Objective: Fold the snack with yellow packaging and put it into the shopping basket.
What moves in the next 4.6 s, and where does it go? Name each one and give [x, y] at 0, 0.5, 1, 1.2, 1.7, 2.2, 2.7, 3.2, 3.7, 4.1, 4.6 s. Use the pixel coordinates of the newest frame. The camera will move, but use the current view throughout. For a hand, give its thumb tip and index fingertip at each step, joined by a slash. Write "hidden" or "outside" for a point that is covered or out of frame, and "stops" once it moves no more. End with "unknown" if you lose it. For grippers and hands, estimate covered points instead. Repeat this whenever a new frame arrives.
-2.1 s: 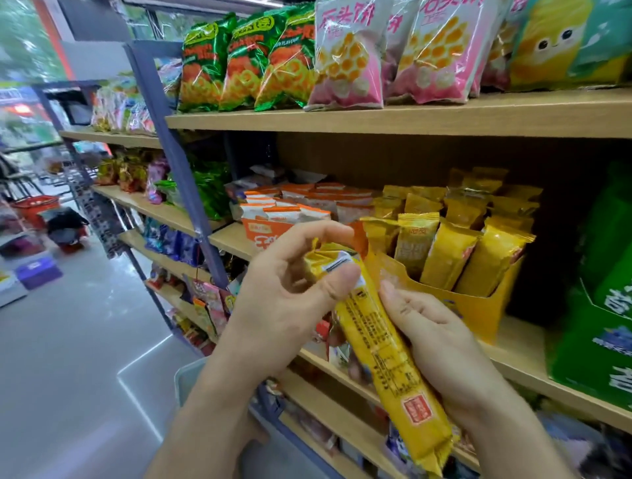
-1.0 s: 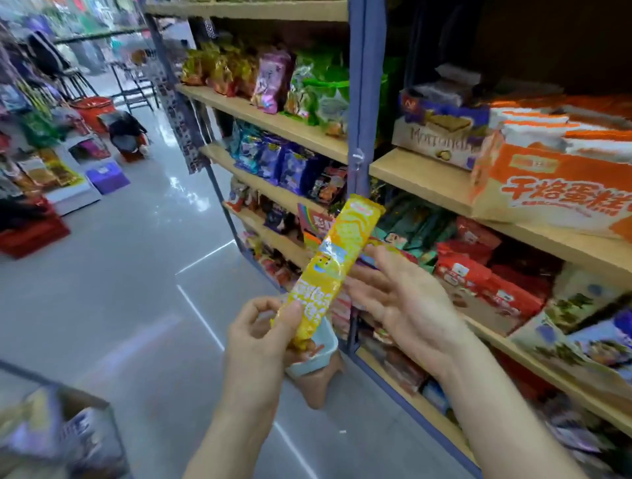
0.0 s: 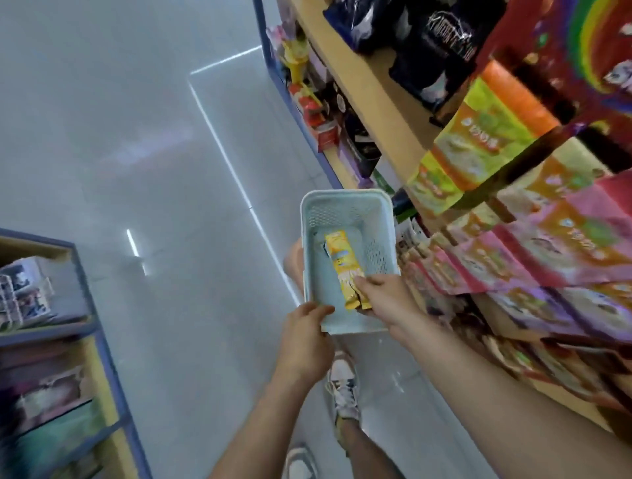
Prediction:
yellow snack packet: [347, 269] [326, 253] stops
left hand: [323, 336]/[332, 312] [304, 304]/[319, 296] unknown
right hand: [352, 280]/[348, 284] [371, 298]/[360, 284] unknown

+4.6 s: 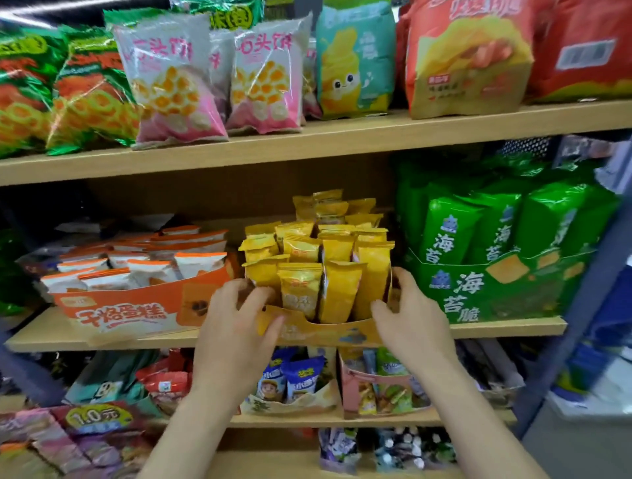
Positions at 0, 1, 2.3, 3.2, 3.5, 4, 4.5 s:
yellow snack packet: [371, 279] [368, 257] [396, 393] [371, 369] [393, 372] [355, 359] [340, 360]
left hand: [278, 322]/[267, 297] [343, 315]/[319, 240] [411, 346]/[403, 335] [423, 359]/[412, 334] [398, 379]/[399, 366] [346, 349]/[329, 329] [269, 343]/[291, 333]
right hand: [376, 297]/[386, 265] [347, 265]/[378, 237] [408, 368]/[384, 313] [401, 385]/[385, 366] [411, 417]/[421, 349] [390, 413]/[375, 351] [399, 404]/[374, 336]

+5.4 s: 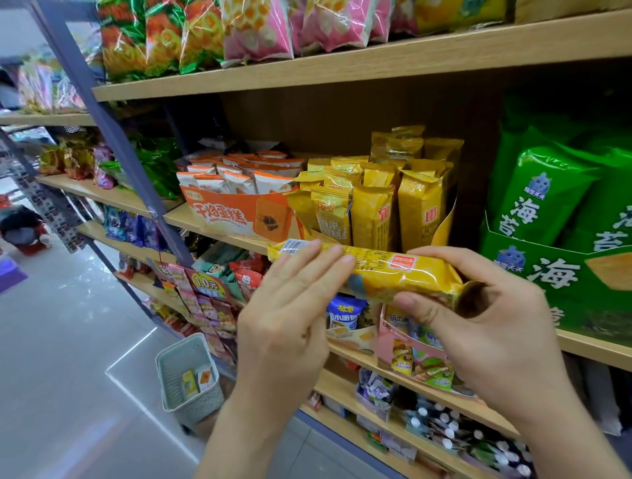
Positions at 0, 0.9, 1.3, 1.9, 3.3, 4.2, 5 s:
yellow snack packet: [373, 274] [382, 295] [381, 313] [366, 321] [387, 313] [365, 294] [348, 331]
left hand: [319, 291]/[342, 252] [397, 312]/[376, 255] [367, 290]/[374, 282] [356, 289]/[358, 278] [335, 308]/[355, 277] [356, 320]/[366, 282] [377, 322]/[362, 269]
right hand: [400, 304]/[402, 256] [399, 301]/[385, 260] [381, 309]/[378, 260] [379, 309]/[371, 299] [353, 341]/[360, 259] [375, 335]/[366, 283] [352, 321]/[344, 308]

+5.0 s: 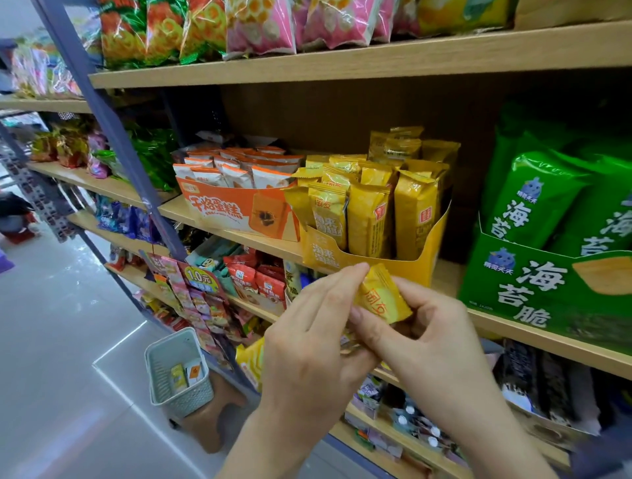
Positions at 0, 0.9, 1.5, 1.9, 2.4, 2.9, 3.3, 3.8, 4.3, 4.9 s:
yellow snack packet: [341, 324] [409, 289] [441, 184] [400, 226] [406, 222] [403, 226] stops
yellow snack packet: [367, 220] [367, 220] [367, 220] [367, 220] [369, 222] [368, 161] [337, 285] [352, 334] [358, 325] [362, 345]
left hand: [370, 318]/[356, 265] [421, 294]/[421, 259] [375, 217]/[386, 180] [373, 217]/[386, 170] [379, 212]/[365, 176] [370, 121]/[358, 55] [369, 232]/[305, 173] [341, 273]/[327, 231] [358, 250]/[346, 208] [312, 250]/[329, 237]
right hand: [346, 315]/[338, 302] [443, 256]/[443, 205] [445, 154]/[452, 115] [387, 220]/[405, 198] [429, 233]/[429, 186] [410, 252]/[409, 187] [337, 331]/[332, 243] [361, 367]/[336, 296] [342, 332]/[336, 273] [349, 379]/[345, 287]

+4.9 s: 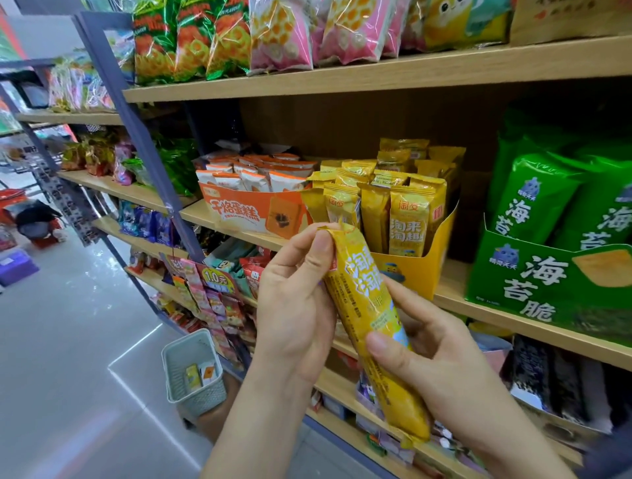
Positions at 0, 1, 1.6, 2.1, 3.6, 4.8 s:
yellow snack packet: [373, 326] [376, 297] [385, 279] [395, 274] [418, 262] [370, 259]
left hand: [330, 237]/[345, 227] [330, 226]/[338, 194] [350, 249]/[343, 209] [366, 291]/[387, 257] [420, 274]/[408, 229] [304, 243]/[300, 213]
right hand: [362, 348]/[358, 274] [371, 348]/[384, 259] [374, 330]/[387, 249] [387, 321]/[393, 259] [397, 293]/[423, 225] [406, 295]/[396, 252]

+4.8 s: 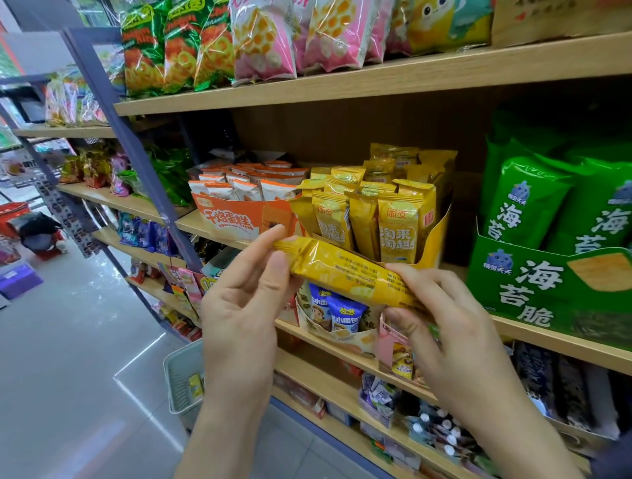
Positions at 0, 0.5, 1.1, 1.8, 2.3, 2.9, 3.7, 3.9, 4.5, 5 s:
yellow snack packet: [351, 274] [352, 284] [375, 283] [385, 279] [386, 292] [363, 318] [374, 295] [374, 277] [348, 237] [363, 173]
left hand: [285, 258]/[282, 226] [290, 255]/[286, 233] [290, 259]/[299, 242] [368, 313]/[351, 259] [373, 320]/[382, 248] [371, 281]/[360, 259] [351, 210]/[363, 221] [380, 231]/[368, 219] [338, 171]/[355, 149] [366, 204]/[373, 176]
right hand: [395, 306]/[384, 262] [379, 312]/[380, 261] [410, 298]/[415, 250] [442, 267]/[431, 238] [411, 284]/[408, 282] [359, 320]/[362, 258] [368, 337]/[368, 282] [371, 318]/[373, 277] [341, 248]/[361, 202] [357, 177]/[382, 122]

